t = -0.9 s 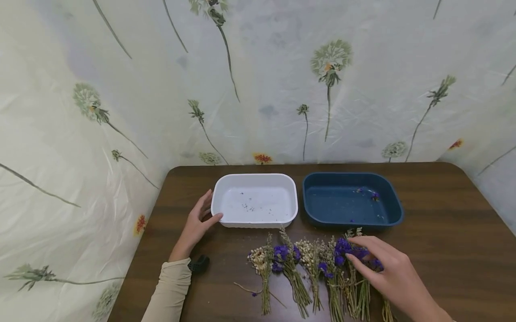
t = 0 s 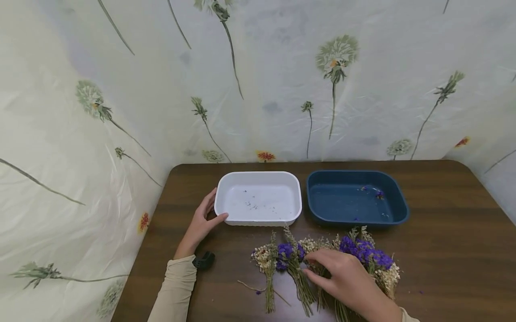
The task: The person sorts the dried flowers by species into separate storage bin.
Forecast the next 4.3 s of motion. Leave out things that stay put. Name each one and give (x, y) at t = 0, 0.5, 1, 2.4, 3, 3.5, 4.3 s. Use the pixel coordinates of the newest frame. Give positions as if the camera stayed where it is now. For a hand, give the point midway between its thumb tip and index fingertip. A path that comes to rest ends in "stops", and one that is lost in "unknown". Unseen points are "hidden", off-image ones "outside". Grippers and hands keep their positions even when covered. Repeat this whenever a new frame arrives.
purple dried flower bunch: (295, 267) (295, 267) (294, 266) (294, 263) (293, 251) (290, 239) (279, 218)
right hand: (312, 264) (306, 269) (305, 267) (305, 265) (303, 251) (301, 239) (291, 222)

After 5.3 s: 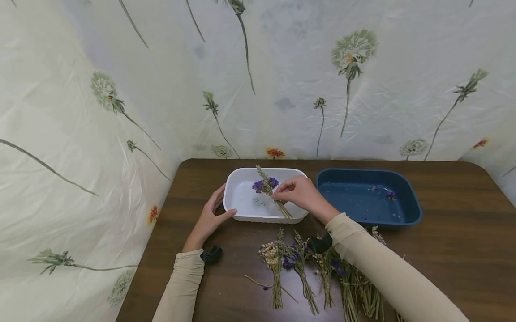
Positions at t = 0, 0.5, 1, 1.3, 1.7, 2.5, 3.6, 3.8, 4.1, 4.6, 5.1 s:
purple dried flower bunch: (271, 192) (259, 189) (253, 192) (253, 198) stops
right hand: (282, 196) (270, 192) (265, 195) (266, 200) (265, 200) (268, 202) (264, 190) (266, 187) (273, 187) (282, 192) (295, 209)

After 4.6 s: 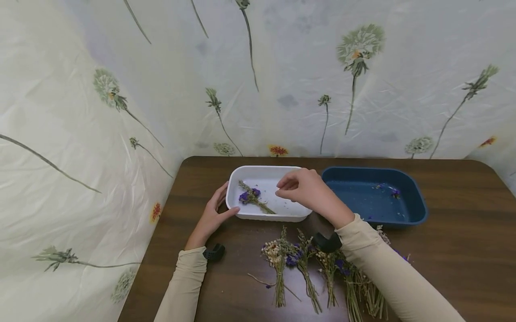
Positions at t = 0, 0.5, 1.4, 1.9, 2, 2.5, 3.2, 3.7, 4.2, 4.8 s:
purple dried flower bunch: (304, 269) (304, 269) (304, 269) (304, 269) (303, 268) (303, 268) (306, 266) (307, 263) (307, 260) (308, 257)
right hand: (286, 191) (299, 208) (310, 251) (311, 265) (312, 264) (313, 265) (315, 261) (316, 258) stops

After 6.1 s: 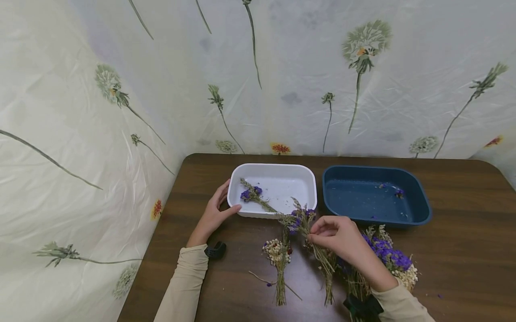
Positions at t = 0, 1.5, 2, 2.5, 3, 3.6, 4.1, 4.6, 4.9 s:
purple dried flower bunch: (308, 235) (288, 204) (279, 194) (272, 186) (267, 187) (263, 186) (262, 189) stops
right hand: (317, 232) (297, 204) (288, 195) (281, 187) (276, 187) stops

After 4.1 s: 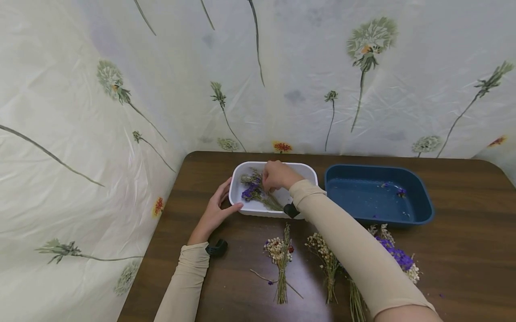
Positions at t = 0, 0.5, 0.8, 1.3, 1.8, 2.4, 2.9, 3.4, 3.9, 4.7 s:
right hand: (276, 187) (277, 187) (276, 188) (275, 185) (275, 178) (284, 171) (299, 177) (313, 185) (328, 199) (351, 234)

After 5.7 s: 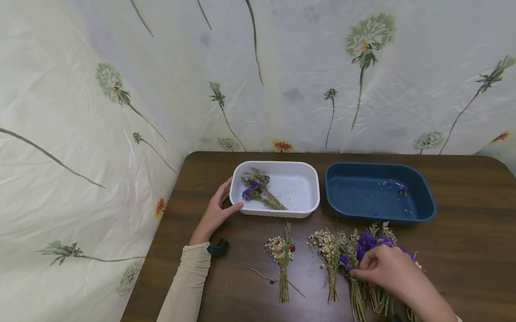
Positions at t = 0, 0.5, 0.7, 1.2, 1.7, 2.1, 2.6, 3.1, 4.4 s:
purple dried flower bunch: (353, 275) (354, 274) (356, 272) (360, 268) (359, 265) (356, 262) (354, 257) (351, 251) (338, 218)
right hand: (363, 270) (363, 272) (364, 271) (367, 266) (365, 263) (362, 259) (360, 253) (358, 247) (345, 215)

